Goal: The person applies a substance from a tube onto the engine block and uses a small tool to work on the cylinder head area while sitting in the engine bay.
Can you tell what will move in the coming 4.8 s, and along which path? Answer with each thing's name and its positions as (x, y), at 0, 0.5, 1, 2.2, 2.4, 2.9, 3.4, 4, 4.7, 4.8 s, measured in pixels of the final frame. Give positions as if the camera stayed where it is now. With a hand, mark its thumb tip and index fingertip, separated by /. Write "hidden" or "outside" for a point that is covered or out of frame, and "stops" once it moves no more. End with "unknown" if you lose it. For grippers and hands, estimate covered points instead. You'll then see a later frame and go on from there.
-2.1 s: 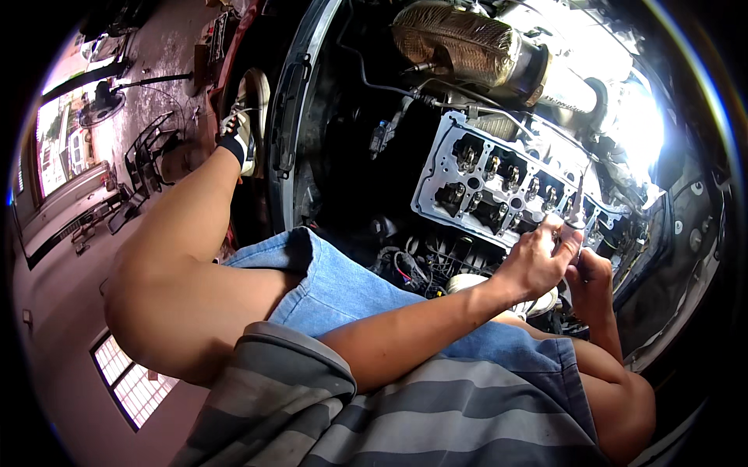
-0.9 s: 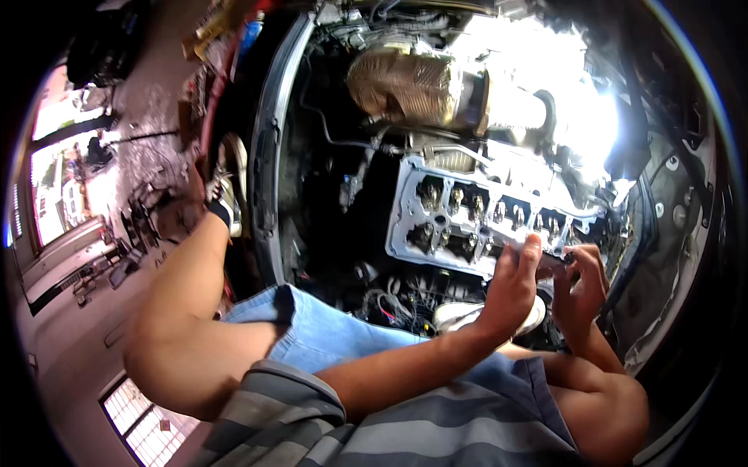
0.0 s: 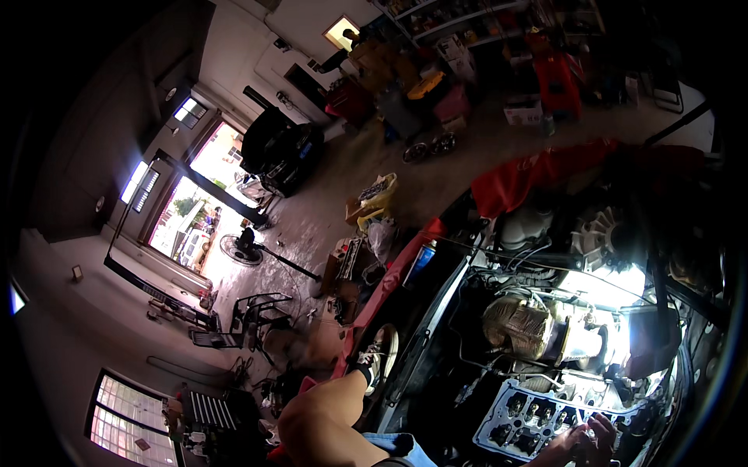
black sealant tube with white nozzle: (588, 433) (590, 443) (604, 449) (590, 455) (592, 454) (604, 451) (604, 447) (607, 455) hidden outside
left hand: (581, 464)/(589, 440) (584, 462)/(591, 444) (504, 438)/(501, 420) (511, 446)/(513, 422) (509, 443)/(510, 418) (517, 452)/(521, 424) (523, 446)/(511, 422) outside/(546, 466) outside outside
right hand: (574, 454)/(583, 435) (589, 448)/(588, 433) (610, 452)/(602, 436) (591, 458)/(585, 445) (594, 456)/(587, 442) (606, 456)/(608, 439) (601, 455)/(605, 445) (609, 458)/(609, 445) unknown

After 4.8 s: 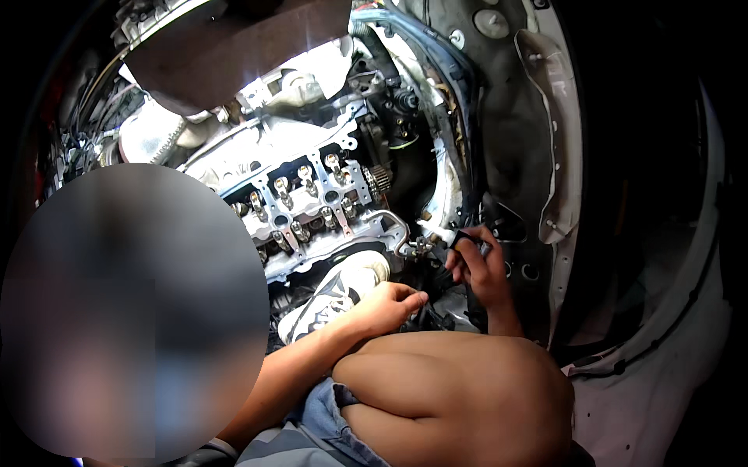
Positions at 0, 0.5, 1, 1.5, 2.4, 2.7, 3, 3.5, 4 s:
black sealant tube with white nozzle: (460, 241) (447, 227) (444, 222) (443, 222) (444, 227) (449, 226) (483, 210) (398, 289) (385, 285)
left hand: (426, 297)/(419, 302) (416, 286)/(409, 303) (411, 283)/(406, 300) (409, 284)/(404, 299) (406, 284)/(401, 295) (405, 285)/(400, 295) (402, 288)/(397, 300) (397, 300)/(391, 315) (385, 277)/(391, 287)
right hand: (466, 242)/(462, 238) (439, 228)/(440, 227) (437, 224)/(439, 223) (434, 227)/(437, 224) (438, 225)/(446, 224) (442, 226)/(449, 224) (482, 209)/(481, 210) (402, 290)/(394, 290) (389, 289)/(382, 303)

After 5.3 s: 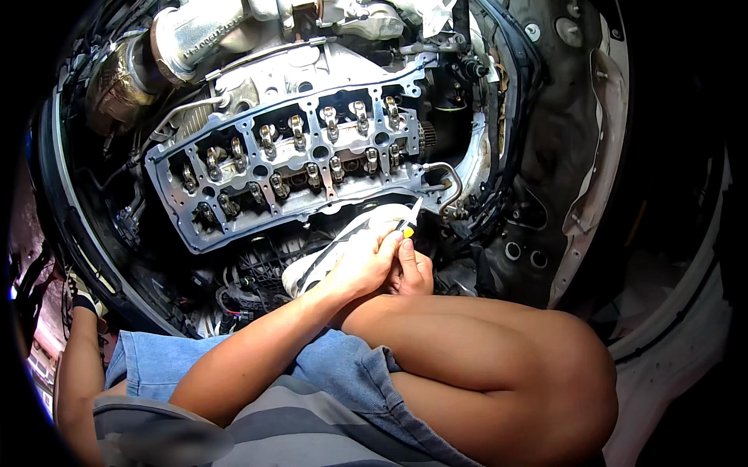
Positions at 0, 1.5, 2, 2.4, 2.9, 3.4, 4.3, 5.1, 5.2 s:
black sealant tube with white nozzle: (404, 232) (393, 227) (394, 226) (391, 226) (384, 229) (376, 232) (365, 233) (352, 237) (350, 237)
left hand: (400, 237)/(403, 239) (391, 226)/(392, 227) (392, 226)/(393, 225) (389, 228)/(391, 227) (382, 224)/(389, 226) (375, 227)/(384, 237) (366, 235)/(383, 253) (354, 234)/(366, 263) (350, 234)/(363, 263)
right hand: (411, 238)/(388, 264) (400, 236)/(378, 242) (400, 229)/(377, 240) (394, 232)/(373, 242) (420, 340)/(407, 304) (427, 448)/(448, 387) (370, 242)/(366, 264) (357, 244)/(363, 269) (358, 242)/(362, 269)

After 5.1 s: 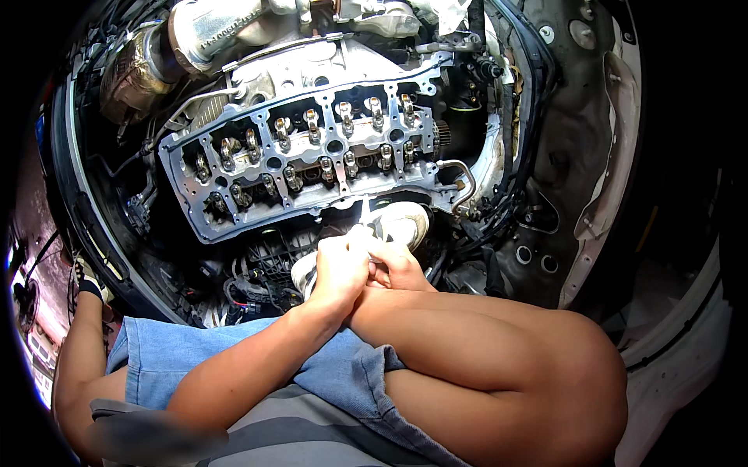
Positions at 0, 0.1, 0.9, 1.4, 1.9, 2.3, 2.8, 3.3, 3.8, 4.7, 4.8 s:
black sealant tube with white nozzle: (363, 232) (362, 233) (353, 236) (347, 238) (341, 240) (338, 241) (333, 242) (329, 243) (317, 249) (299, 270) (302, 268)
left hand: (366, 229)/(377, 259) (362, 230)/(373, 259) (347, 231)/(365, 255) (345, 235)/(360, 252) (337, 239)/(351, 254) (333, 239)/(347, 252) (328, 237)/(345, 248) (324, 238)/(338, 243) (310, 248)/(328, 247) (265, 267)/(293, 257) (287, 275)/(313, 271)
right hand: (368, 240)/(373, 265) (369, 238)/(373, 265) (355, 242)/(364, 271) (352, 243)/(360, 271) (342, 244)/(354, 269) (338, 246)/(354, 271) (335, 248)/(348, 269) (332, 248)/(339, 269) (318, 258)/(343, 278) (281, 283)/(266, 265) (295, 284)/(281, 273)

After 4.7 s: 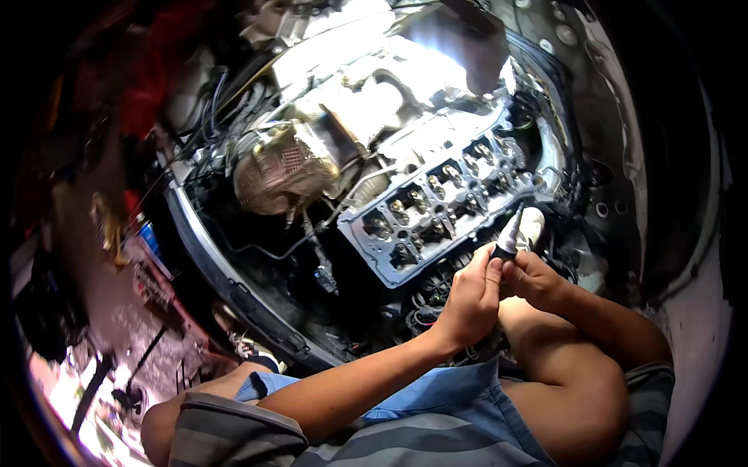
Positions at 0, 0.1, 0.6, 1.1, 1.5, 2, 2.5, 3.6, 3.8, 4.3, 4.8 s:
black sealant tube with white nozzle: (504, 253) (496, 258) (475, 264) (464, 266) (458, 265) (460, 263) (459, 264) (461, 264) (459, 266) (455, 270) (451, 275)
left hand: (490, 258)/(495, 250) (493, 264)/(501, 258) (473, 270)/(478, 266) (463, 271)/(468, 274) (460, 265)/(461, 279) (460, 262)/(459, 277) (459, 266)/(456, 279) (461, 265)/(458, 279) (459, 268)/(458, 281) (456, 273)/(457, 287) (452, 280)/(452, 294)
right hand: (500, 263)/(474, 266) (500, 266)/(480, 270) (476, 259)/(466, 275) (468, 259)/(461, 278) (459, 258)/(451, 278) (462, 255)/(455, 274) (460, 259)/(458, 278) (462, 258)/(457, 274) (459, 260)/(462, 279) (456, 265)/(460, 282) (451, 271)/(452, 288)

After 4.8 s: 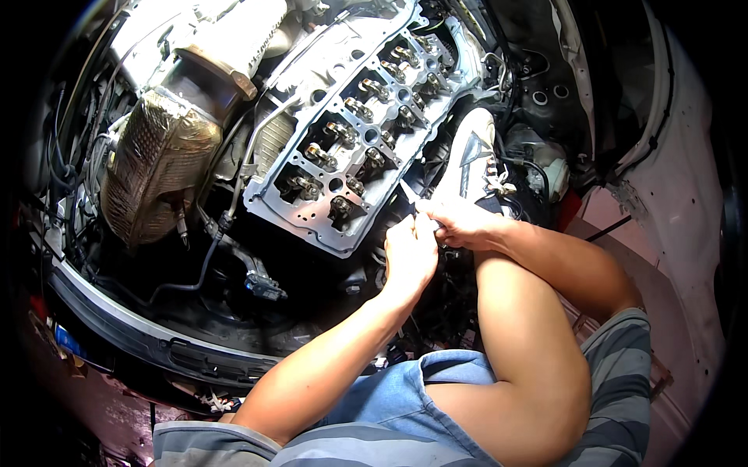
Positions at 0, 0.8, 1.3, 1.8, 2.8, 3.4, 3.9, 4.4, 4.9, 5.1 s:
black sealant tube with white nozzle: (420, 210) (415, 221) (410, 256) (409, 260) (427, 237) (406, 311) (198, 390) (168, 409) (169, 410) (174, 400)
left hand: (423, 216)/(428, 233) (419, 226)/(426, 246) (419, 262)/(431, 274) (420, 269)/(428, 269) (425, 249)/(420, 233) (421, 348)/(403, 292) (206, 419)/(212, 402) (167, 433)/(162, 416) (176, 435)/(182, 419) (182, 426)/(192, 415)

